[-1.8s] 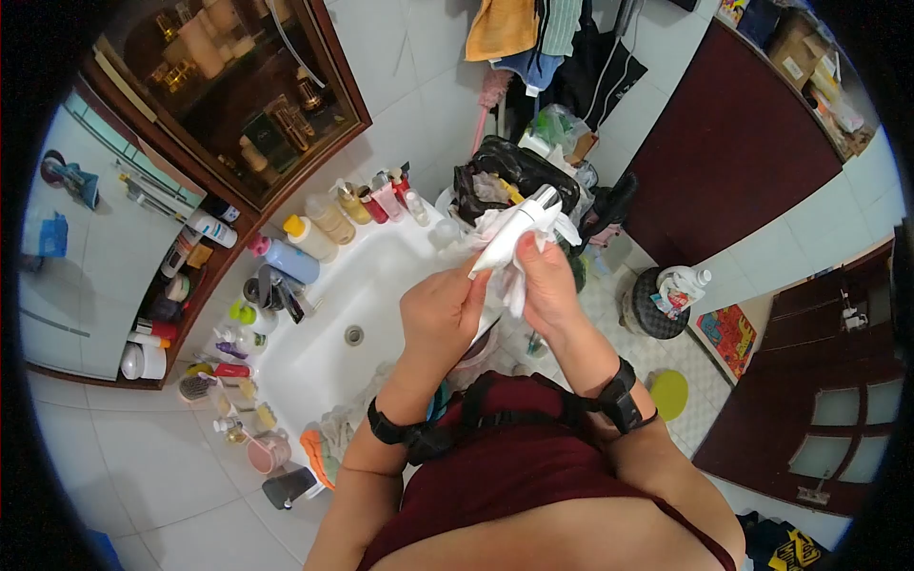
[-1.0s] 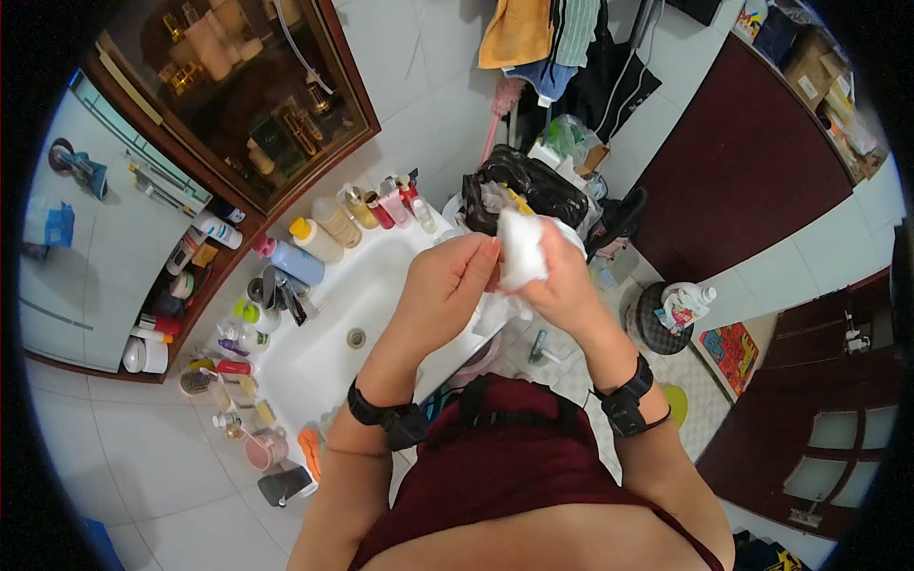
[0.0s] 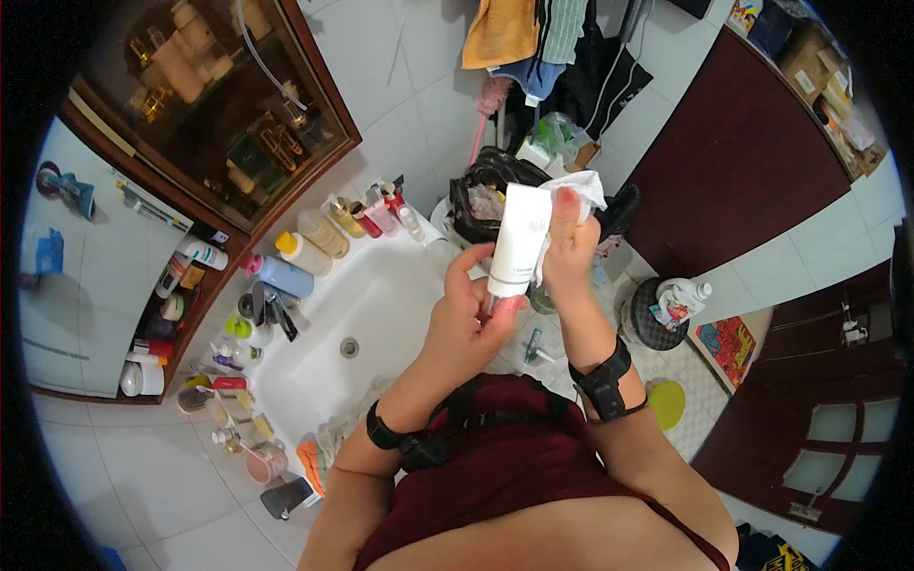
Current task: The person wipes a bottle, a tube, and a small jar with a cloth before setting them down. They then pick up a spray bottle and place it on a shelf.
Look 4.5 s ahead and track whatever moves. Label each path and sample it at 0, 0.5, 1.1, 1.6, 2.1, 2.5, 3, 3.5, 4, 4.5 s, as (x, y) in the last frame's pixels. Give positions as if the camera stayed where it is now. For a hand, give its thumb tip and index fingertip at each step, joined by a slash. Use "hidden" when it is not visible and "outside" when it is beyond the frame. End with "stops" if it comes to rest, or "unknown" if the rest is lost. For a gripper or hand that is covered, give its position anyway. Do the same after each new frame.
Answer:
white cosmetic tube: (520, 240) (521, 246) (522, 236) (507, 256) (502, 267) (526, 261) (532, 261) (547, 267) (538, 276) (525, 284)
silver tube cap: (501, 301) (497, 292) (475, 266) (456, 252) (455, 254) (469, 256) (434, 246) (449, 264) (448, 268) (464, 275)
white wiping cloth: (576, 197) (520, 195) (589, 202) (535, 290) (543, 271) (511, 306) (509, 311) (519, 318) (515, 330) (512, 323)
left hand: (519, 300)/(489, 252) (510, 288)/(500, 246) (489, 271)/(491, 247) (438, 225)/(473, 227) (448, 224)/(466, 234) (468, 275)/(465, 206) (464, 265)/(449, 221) (448, 276)/(477, 236) (418, 260)/(467, 239) (467, 278)/(474, 224)
right hand: (564, 191)/(531, 216) (547, 187)/(524, 182) (560, 184)/(554, 201) (526, 253)/(514, 238) (497, 294)/(502, 261) (542, 270)/(522, 242) (548, 279)/(515, 246) (578, 283)/(524, 249) (569, 291)/(516, 255) (544, 296)/(525, 258)

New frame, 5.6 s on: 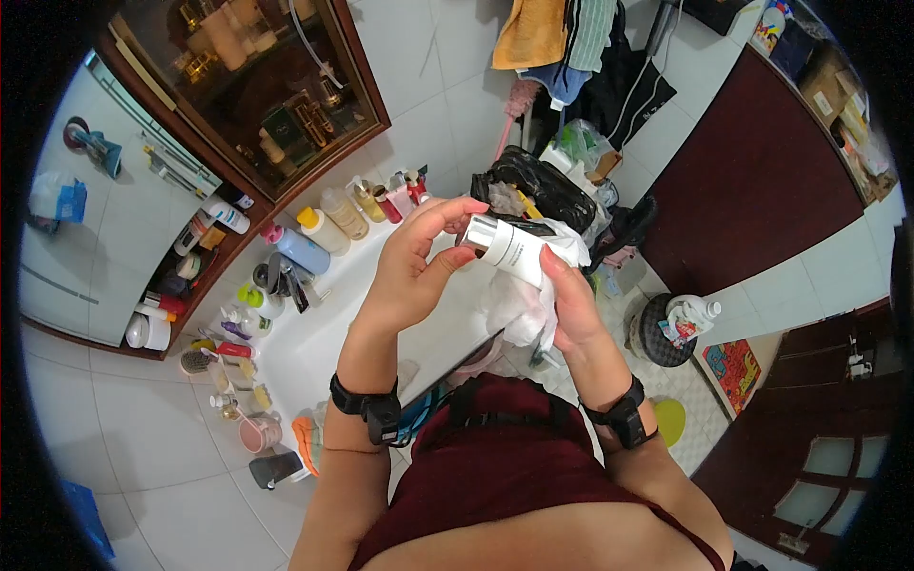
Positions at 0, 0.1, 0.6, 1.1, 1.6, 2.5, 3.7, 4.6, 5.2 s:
white cosmetic tube: (521, 253) (525, 249) (497, 265) (486, 278) (508, 292) (421, 247) (428, 229) (425, 281) (365, 295)
silver tube cap: (480, 233) (478, 222) (476, 219) (476, 244) (490, 251) (405, 208) (424, 259) (422, 317) (374, 318)
white wiping cloth: (526, 300) (526, 298) (560, 230) (518, 231) (546, 231) (439, 269) (435, 197) (439, 260) (407, 254)
left hand: (473, 249)/(478, 205) (469, 237)/(470, 195) (465, 232)/(468, 206) (472, 258)/(469, 223) (480, 262)/(487, 230) (380, 199)/(424, 194) (405, 237)/(419, 214) (417, 307)/(429, 292) (373, 314)/(374, 303)
right hand: (549, 245)/(517, 245) (551, 245)/(516, 244) (551, 281)/(545, 208) (496, 255)/(478, 227) (533, 223)/(523, 222) (429, 330)/(433, 267) (420, 241)/(444, 176) (440, 265)/(432, 270) (408, 266)/(411, 249)

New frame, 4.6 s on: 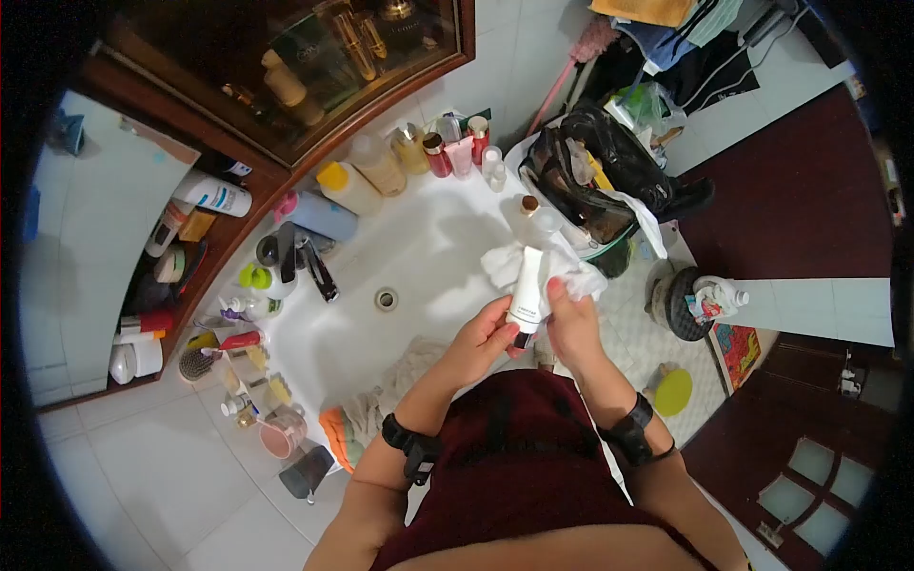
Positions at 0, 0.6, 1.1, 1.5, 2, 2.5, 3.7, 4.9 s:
white cosmetic tube: (527, 293) (419, 284) (419, 286) (452, 227) (472, 177) stops
silver tube cap: (520, 338) (433, 314) (435, 316) hidden hidden hidden hidden hidden
white wiping cloth: (550, 268) (479, 236) (487, 236) (499, 260) (500, 261) (503, 263) (519, 181) (504, 200)
small bottle with brown cap: (530, 208) (530, 208) (530, 208) (530, 208) (530, 208) (530, 208) (492, 265) (490, 304)
frosted bottle with white cap: (544, 223) (544, 223) (544, 223) (544, 223) (544, 223) (544, 223) (544, 223) (494, 258)
left hand: (516, 327)/(526, 303) (431, 310)/(430, 292) (431, 312)/(432, 299) (466, 242)/(457, 221) (480, 193)/(464, 176) (495, 218)/(478, 201) (505, 274)/(493, 256) (510, 281)/(486, 278)
right hand: (554, 278)/(536, 279) (481, 251)/(485, 228) (494, 246)/(495, 218) (504, 276)/(504, 248) (504, 277)/(505, 250) (505, 279)/(508, 254) (520, 198)/(514, 177) (517, 238)/(497, 228)

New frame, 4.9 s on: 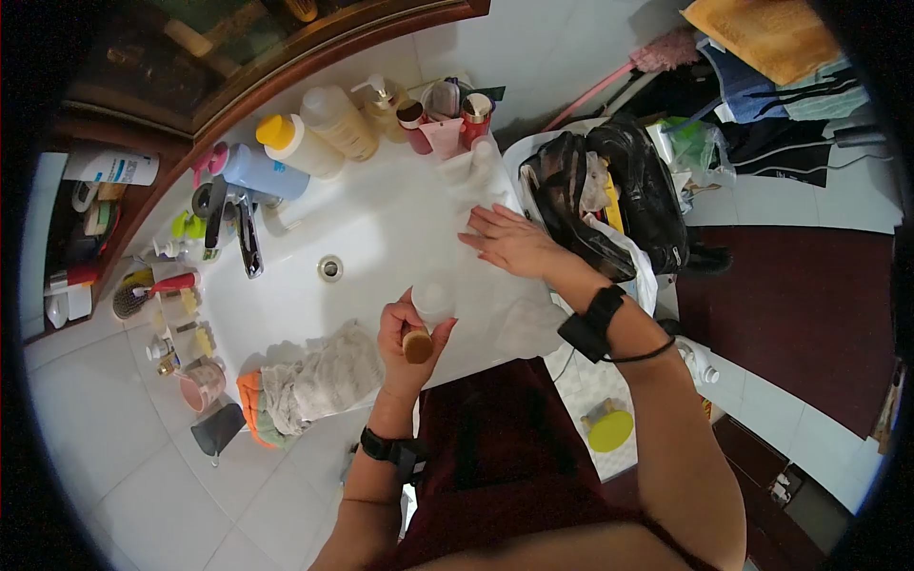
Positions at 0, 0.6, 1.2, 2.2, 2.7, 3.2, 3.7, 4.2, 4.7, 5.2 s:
white wiping cloth: (486, 207) (505, 273) (550, 252) (498, 330) (514, 265) (506, 259) (533, 350) (512, 368) (409, 269) (399, 359)
small bottle with brown cap: (417, 345) (455, 272) (481, 240) (390, 404) (383, 407) (389, 420) (435, 386) (454, 336) (337, 425) (291, 439)
frosted bottle with white cap: (433, 300) (471, 240) (504, 200) (494, 197) stops
crumpled white tissue: (526, 325) (526, 325) (526, 325) (450, 376) (451, 377) (455, 386) (501, 360) (525, 287) stops
left hand: (451, 324)/(420, 317) (486, 259)/(455, 243) (510, 228)/(482, 217) (425, 399)/(402, 391) (421, 399)/(395, 394) (429, 411)/(403, 407) (485, 377)/(458, 374) (475, 341)/(458, 326) (358, 420)/(342, 418) (308, 436)/(293, 435)
right hand: (485, 258)/(465, 239) (538, 288)/(514, 284) (562, 261)/(553, 247) (498, 359)/(480, 338) (502, 310)/(497, 269) (485, 301)/(485, 258) (542, 370)/(527, 354) (530, 378)/(514, 367) (398, 281)/(397, 267) (395, 366)/(398, 360)

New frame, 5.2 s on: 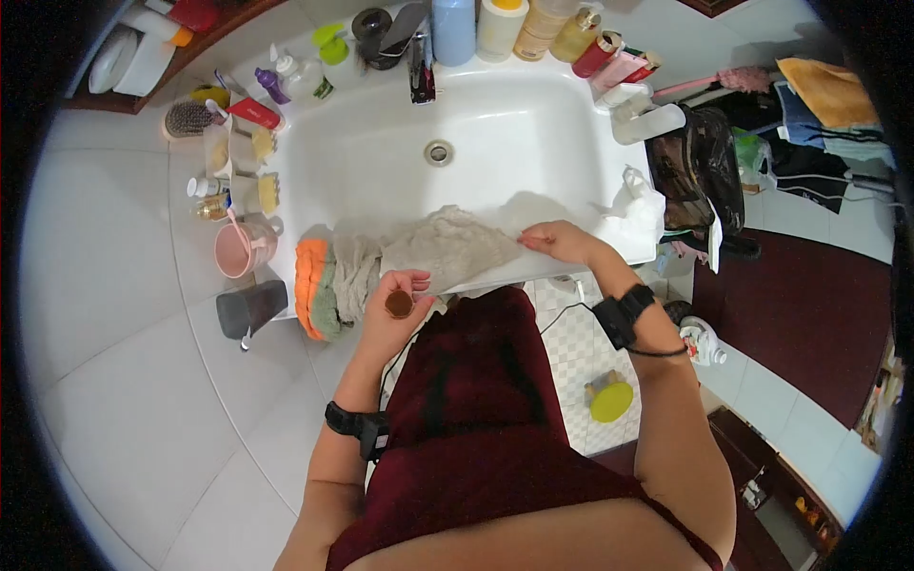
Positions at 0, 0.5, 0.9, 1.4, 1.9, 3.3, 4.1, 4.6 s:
white wiping cloth: (528, 240) (565, 259) (528, 268) (558, 278) (558, 263) (332, 121) (287, 234) (287, 229)
small bottle with brown cap: (398, 304) (387, 303) (373, 314) (398, 320) (475, 342) (367, 340) (368, 334) (366, 353)
left hand: (429, 300)/(410, 295) (416, 303)/(397, 296) (402, 312)/(384, 307) (431, 317)/(418, 304) (506, 338)/(489, 334) (392, 323)/(373, 328) (391, 318)/(374, 322) (386, 336)/(370, 342)
right hand: (526, 245)/(522, 243) (565, 282)/(561, 269) (534, 287)/(526, 280) (579, 273)/(567, 265) (559, 291)/(546, 280) (324, 119)/(328, 116) (310, 260)/(287, 242) (313, 248)/(293, 234)

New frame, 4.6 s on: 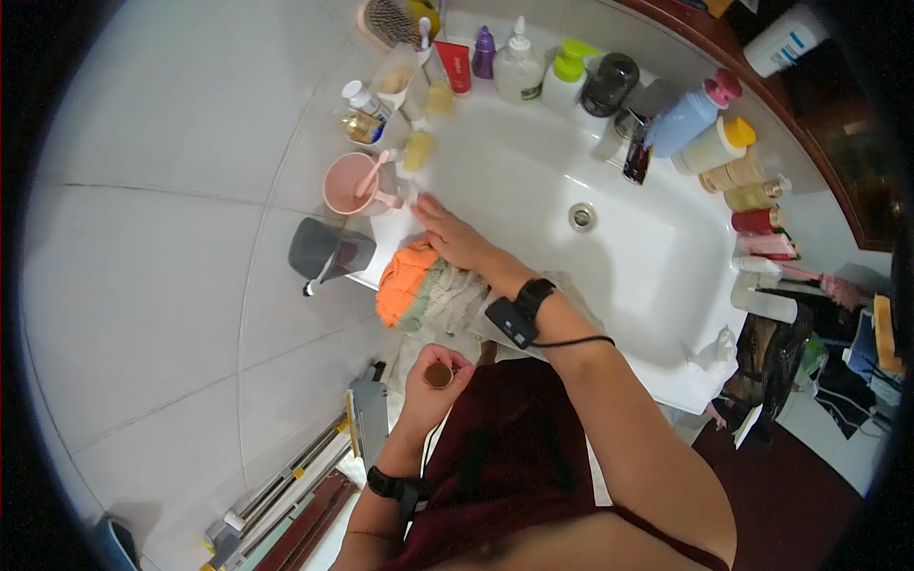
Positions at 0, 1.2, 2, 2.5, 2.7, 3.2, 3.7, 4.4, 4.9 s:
white wiping cloth: (416, 198) (608, 273) (654, 285) (664, 308) (698, 266) (644, 352) (621, 411) (711, 469) (650, 522)
small bottle with brown cap: (438, 375) (491, 362) (475, 362) (481, 369) (483, 371) (491, 400) (615, 446) (708, 492) (673, 500)
left hand: (469, 371)/(450, 367) (477, 336)/(504, 359) (475, 334)/(481, 356) (487, 338)/(490, 361) (491, 343)/(492, 366) (500, 371)/(498, 392) (639, 419)/(621, 437) (728, 478)/(709, 485) (688, 491)/(676, 495)
right hand: (430, 234)/(418, 207) (596, 304)/(605, 277) (638, 312)/(647, 290) (631, 333)/(659, 309) (677, 287)/(699, 263) (638, 354)/(637, 349) (618, 437)/(623, 423) (717, 474)/(717, 470) (652, 530)/(657, 522)

